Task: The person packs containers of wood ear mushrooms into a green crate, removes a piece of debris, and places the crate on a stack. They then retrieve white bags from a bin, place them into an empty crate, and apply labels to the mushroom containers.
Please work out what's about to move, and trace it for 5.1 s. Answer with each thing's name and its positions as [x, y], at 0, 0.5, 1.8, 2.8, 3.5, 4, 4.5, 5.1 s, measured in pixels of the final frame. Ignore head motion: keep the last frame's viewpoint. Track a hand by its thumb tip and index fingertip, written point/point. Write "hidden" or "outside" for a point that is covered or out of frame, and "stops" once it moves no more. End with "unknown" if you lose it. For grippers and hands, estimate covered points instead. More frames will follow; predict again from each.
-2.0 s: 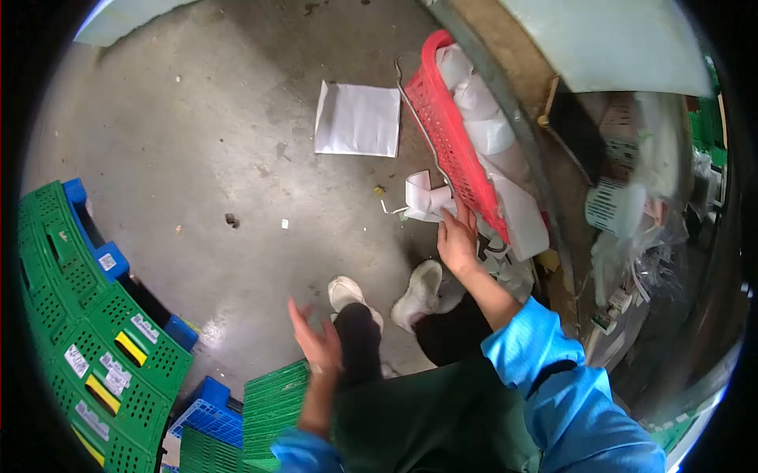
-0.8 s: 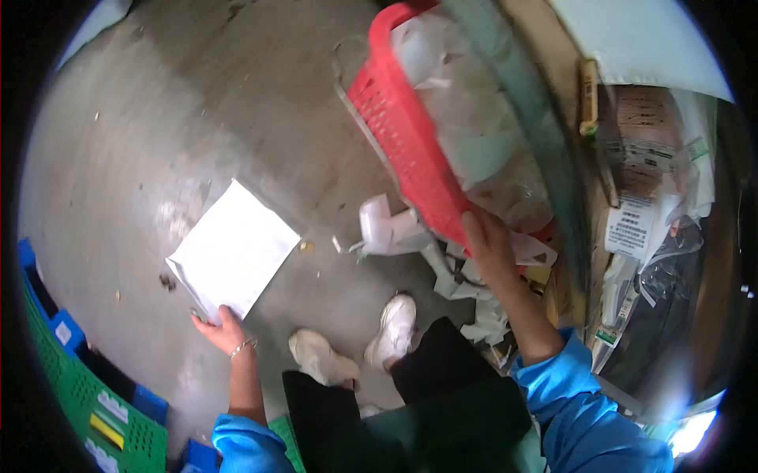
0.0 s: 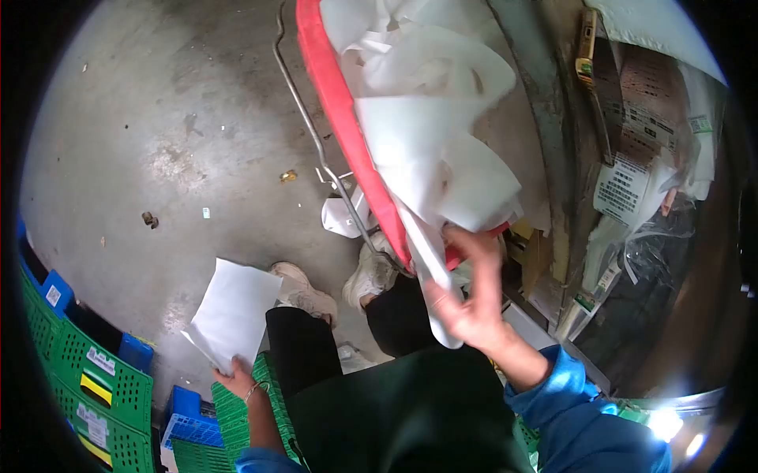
white bag: [233, 313] [237, 318] [235, 381] [245, 368] [219, 382] hidden hidden [586, 455]
left hand: [232, 355]/[213, 361] [240, 362]/[219, 362] [248, 422]/[231, 422] [263, 407]/[255, 413] [245, 439]/[223, 432] unknown
right hand: [438, 274]/[454, 238] [513, 246]/[517, 218] [482, 186]/[499, 151] [289, 196]/[282, 184] [461, 150]/[474, 126] [496, 462]/[497, 455] unknown

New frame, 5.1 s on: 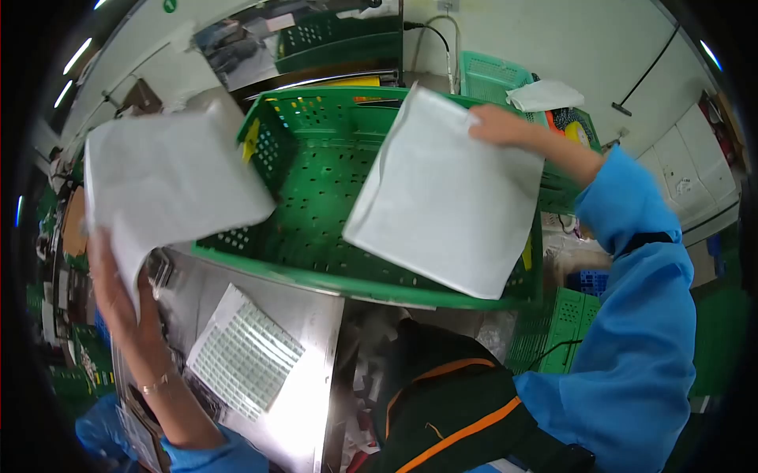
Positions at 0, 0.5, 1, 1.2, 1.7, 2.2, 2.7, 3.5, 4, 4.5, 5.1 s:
white bag: [450, 195] [410, 222] [405, 212] stops
white bag: [172, 183] [346, 193] [335, 201] [322, 182] [308, 198] stops
sheet of green labels: [244, 352] [244, 352] [244, 352] [244, 352] [244, 352] [244, 352] [244, 352] [187, 319] [193, 313] [197, 308] [197, 308]
clear container of mushrooms: [201, 398] [201, 398] [201, 398] [201, 398] [201, 398] [201, 398] [221, 405] [242, 446] [132, 322] [295, 159] [295, 159]
clear container of mushrooms: hidden hidden hidden hidden hidden hidden [213, 383] [227, 346] [253, 272] [358, 168] hidden
small green label: hidden hidden hidden [321, 188] [256, 195] hidden hidden hidden hidden hidden hidden
left hand: [125, 250]/[100, 219] [289, 225]/[257, 184] [317, 246]/[338, 212] [317, 227]/[317, 183] [253, 203]/[267, 193] [202, 423]/[191, 434] [219, 423]/[215, 437] [237, 461]/[232, 460] [134, 368]/[103, 371] [233, 153]/[204, 138] [171, 408]/[148, 416]
right hand: [472, 132]/[469, 122] [453, 241]/[423, 229] [371, 189]/[376, 173] [363, 146]/[362, 129] [359, 199]/[365, 191] [222, 404]/[229, 401] [251, 425]/[262, 419] [218, 346]/[223, 318] [265, 216]/[266, 196] [364, 187]/[366, 187] [127, 325]/[115, 312]

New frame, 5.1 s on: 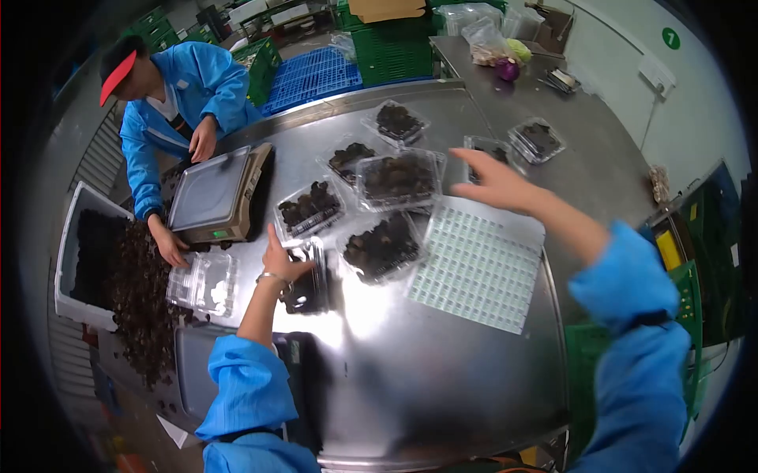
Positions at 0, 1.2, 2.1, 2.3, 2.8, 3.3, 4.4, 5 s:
clear container of mushrooms: [304, 278] [359, 292] [651, 354] stops
clear container of mushrooms: [400, 177] [438, 330] [663, 443] [643, 440] hidden hidden hidden hidden
clear container of mushrooms: [383, 246] hidden hidden [609, 353] [610, 335] stops
clear container of mushrooms: [309, 209] [309, 209] hidden hidden hidden [313, 206] [326, 198] [652, 401]
clear container of mushrooms: [422, 185] [422, 185] [422, 185] [422, 185] [422, 185] [410, 176] [408, 222] [650, 441]
left hand: [312, 264]/[266, 221] [356, 295]/[347, 251] [680, 363]/[682, 320] [633, 340]/[657, 304] [528, 172]/[495, 108] [309, 214]/[278, 176] [304, 219]/[323, 210] [664, 410]/[659, 373]
right hand: [459, 191]/[454, 150] [460, 323]/[459, 293] [672, 443]/[673, 442] [659, 440]/[662, 439] [633, 378]/[640, 352] [427, 175]/[443, 178] [413, 246]/[408, 228] [643, 458]/[643, 449]

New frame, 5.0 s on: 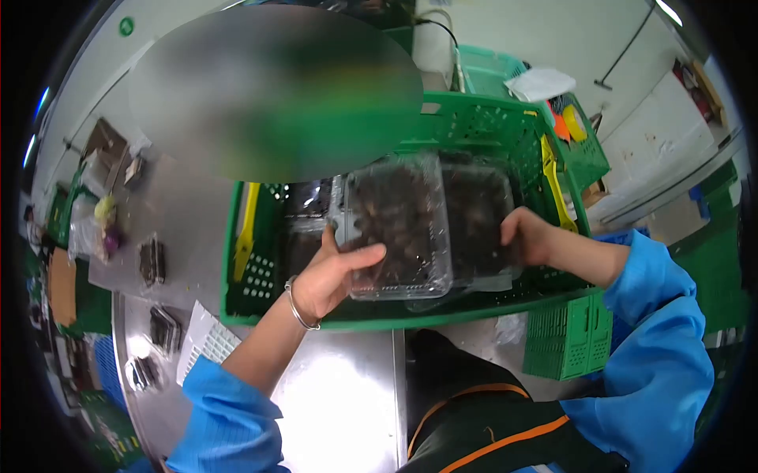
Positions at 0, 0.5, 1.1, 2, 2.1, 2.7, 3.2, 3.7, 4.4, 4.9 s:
sheet of green labels: [211, 346] [211, 346] [211, 346] [211, 346] [211, 346] [211, 346] [211, 346] [232, 421] outside [284, 461]
clear container of mushrooms: [397, 227] [374, 262] [365, 262] stops
clear container of mushrooms: [476, 222] [513, 255] [496, 273] stops
small green label: hidden hidden [375, 281] [219, 302] [219, 292] [211, 273] hidden hidden hidden hidden
left hand: [383, 252]/[348, 221] [335, 279]/[310, 226] [377, 340]/[380, 272] [212, 333]/[229, 305] [211, 323]/[228, 293] [206, 316]/[230, 289] [196, 382]/[167, 355] [181, 472]/[154, 453] unknown
right hand: [505, 232]/[488, 231] [538, 260]/[532, 260] [392, 268]/[363, 254] [234, 200]/[234, 208] [210, 263]/[201, 256] [216, 263]/[211, 257] [306, 161]/[307, 138] [175, 412]/[140, 416] outside/[119, 451] outside

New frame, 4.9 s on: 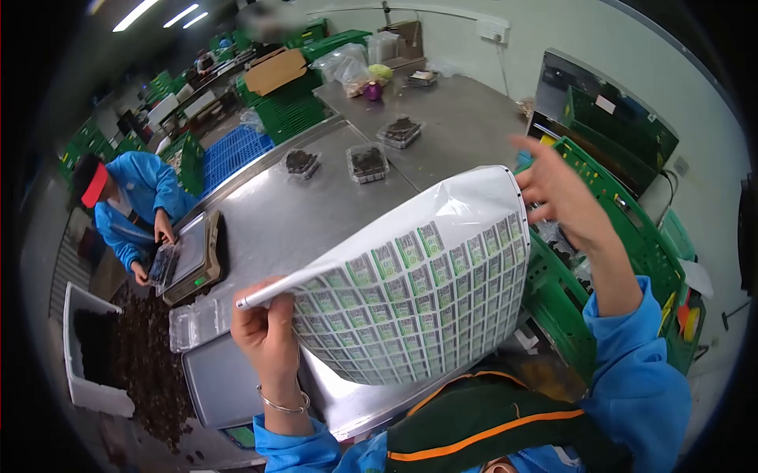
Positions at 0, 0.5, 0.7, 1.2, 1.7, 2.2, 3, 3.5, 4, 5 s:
sheet of green labels: [403, 290] [390, 290] [389, 291] [428, 338] [442, 364] [400, 394] [406, 415] [494, 382] [514, 355] [520, 375]
small green label: hidden hidden hidden hidden [485, 259] [536, 196] [526, 219] stops
small green label: hidden hidden hidden hidden hidden [538, 180] [559, 250] stops
left hand: [284, 296]/[274, 287] [279, 302]/[264, 288] [292, 313]/[283, 302] [330, 302]/[332, 302] [420, 287]/[418, 289] [373, 347]/[372, 351] [376, 364]/[376, 360] [523, 303]/[516, 298] [537, 296]/[524, 313] [560, 248]/[542, 254]
right hand: [526, 163]/[512, 154] [440, 250]/[408, 220] [427, 288]/[395, 256] [417, 285]/[411, 275] [506, 268]/[502, 257] [538, 193]/[538, 183] [585, 293]/[587, 280] [616, 298]/[615, 287] [568, 296]/[562, 278] [621, 249]/[618, 243]

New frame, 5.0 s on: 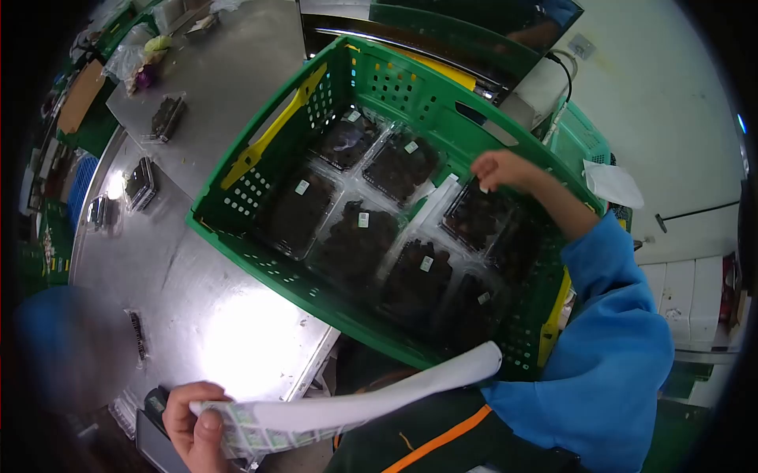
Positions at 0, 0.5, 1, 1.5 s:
sheet of green labels: [349, 408] [377, 451] [241, 415] [194, 391]
small green label: [484, 187] [494, 204] [494, 204] hidden
small green label: hidden [307, 422] [525, 240] hidden
left hand: [208, 409]/[209, 393] [275, 422]/[277, 399] [123, 443]/[120, 424] [178, 444]/[176, 433]
right hand: [481, 184]/[476, 171] [334, 429]/[322, 401] [527, 236]/[530, 235] [337, 442]/[355, 423]

